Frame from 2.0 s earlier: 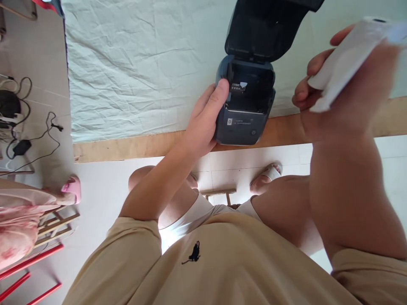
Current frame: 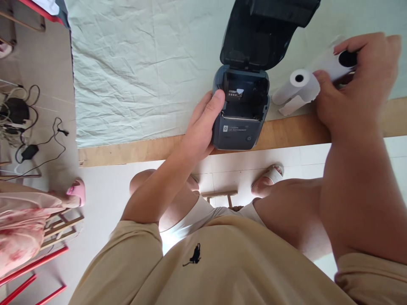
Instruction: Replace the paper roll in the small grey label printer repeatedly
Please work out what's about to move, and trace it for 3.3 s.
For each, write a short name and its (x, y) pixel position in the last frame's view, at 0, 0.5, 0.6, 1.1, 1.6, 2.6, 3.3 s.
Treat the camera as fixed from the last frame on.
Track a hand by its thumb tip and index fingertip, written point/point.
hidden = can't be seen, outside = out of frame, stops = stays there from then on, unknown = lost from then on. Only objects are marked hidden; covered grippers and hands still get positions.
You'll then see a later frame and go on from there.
thin white paper roll with wide black core: (334, 64) (334, 65) (336, 63) hidden (223, 118) hidden hidden
left hand: (216, 71)/(236, 99) (218, 72)/(235, 100) (219, 70)/(235, 100) (220, 67)/(231, 105) (226, 72)/(229, 106) (239, 111)/(231, 92) (238, 94)/(234, 94)
right hand: (312, 91)/(330, 53) (314, 93)/(328, 45) (312, 88)/(331, 43) (257, 101)/(254, 80) (243, 129)/(246, 127) (268, 98)/(283, 127) (256, 107)/(277, 126)

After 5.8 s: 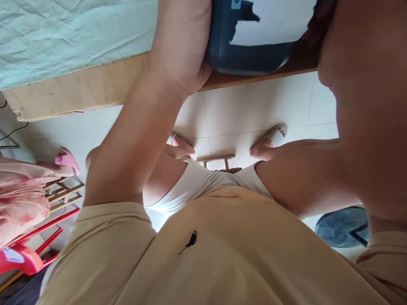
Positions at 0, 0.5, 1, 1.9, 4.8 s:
small grey label printer: (258, 25) (271, 2) outside outside outside

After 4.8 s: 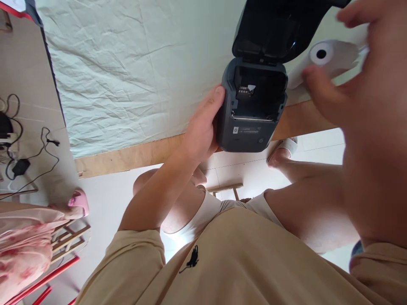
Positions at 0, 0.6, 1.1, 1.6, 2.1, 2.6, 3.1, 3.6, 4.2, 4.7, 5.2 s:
thick white paper roll with small core: (318, 63) (303, 74) (281, 85) (263, 103) (256, 106) (256, 105) (252, 107) (255, 110) hidden hidden hidden
left hand: (227, 78)/(242, 93) (226, 79)/(242, 94) (246, 75)/(242, 91) (246, 69)/(240, 96) (250, 85)/(240, 93) (243, 83)/(238, 92) (258, 106)/(242, 95) (254, 123)/(239, 88) (248, 79)/(243, 85) (246, 82)/(245, 81) (214, 65)/(239, 90)
right hand: (306, 74)/(335, 18) (276, 94)/(285, 59) (262, 101)/(275, 63) (266, 104)/(274, 108) (256, 121)/(259, 128) (257, 122)/(261, 129) (251, 155)/(257, 138) unknown

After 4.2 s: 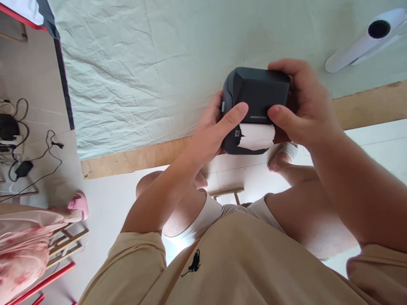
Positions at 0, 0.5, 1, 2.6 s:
left hand: (249, 87)/(244, 92) (248, 90)/(246, 88) (218, 74)/(241, 97) (214, 70)/(244, 100)
right hand: (265, 114)/(264, 73) (263, 114)/(264, 71) (267, 118)/(265, 67) (301, 67)/(329, 58)

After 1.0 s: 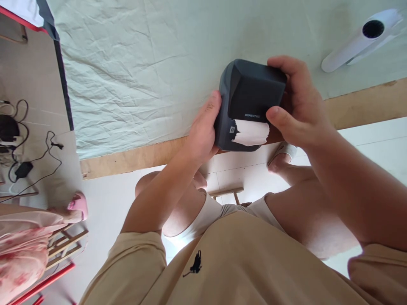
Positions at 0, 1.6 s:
right hand: (263, 117)/(261, 66) (296, 66)/(324, 57)

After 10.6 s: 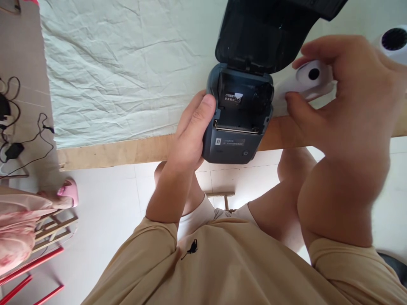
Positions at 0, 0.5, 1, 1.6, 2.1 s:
thick white paper roll with small core: (304, 82) (297, 83) (253, 91) (249, 107) (236, 116)
right hand: (284, 104)/(289, 61) (289, 99)/(303, 52) (252, 107)/(252, 93) (260, 107)/(250, 113) (230, 144)/(239, 149)

